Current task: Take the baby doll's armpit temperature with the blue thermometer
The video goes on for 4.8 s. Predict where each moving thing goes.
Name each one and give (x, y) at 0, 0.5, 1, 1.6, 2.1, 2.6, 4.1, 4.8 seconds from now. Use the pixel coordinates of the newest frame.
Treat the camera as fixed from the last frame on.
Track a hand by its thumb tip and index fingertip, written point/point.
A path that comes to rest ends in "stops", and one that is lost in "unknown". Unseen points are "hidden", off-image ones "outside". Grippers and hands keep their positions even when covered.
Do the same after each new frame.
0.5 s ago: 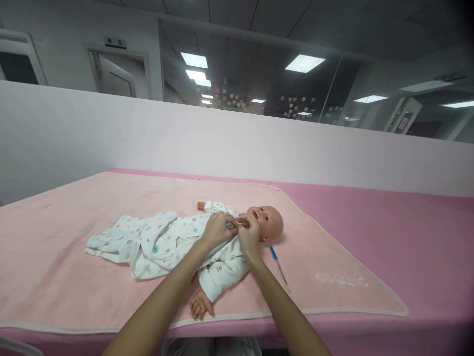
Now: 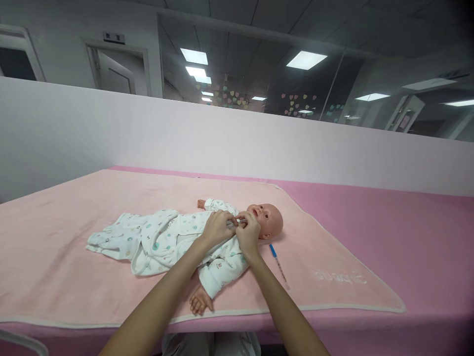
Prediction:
left hand: (236, 227)/(238, 226) (237, 227)/(237, 225) (236, 228)/(238, 226) (234, 227)/(236, 229) (229, 218)/(232, 218) (220, 230)/(224, 222) (216, 227)/(222, 226) (215, 227)/(222, 228)
right hand: (243, 228)/(235, 219) (245, 226)/(236, 223) (244, 228)/(235, 222) (242, 227)/(233, 226) (244, 225)/(235, 225) (226, 226)/(222, 224) stops

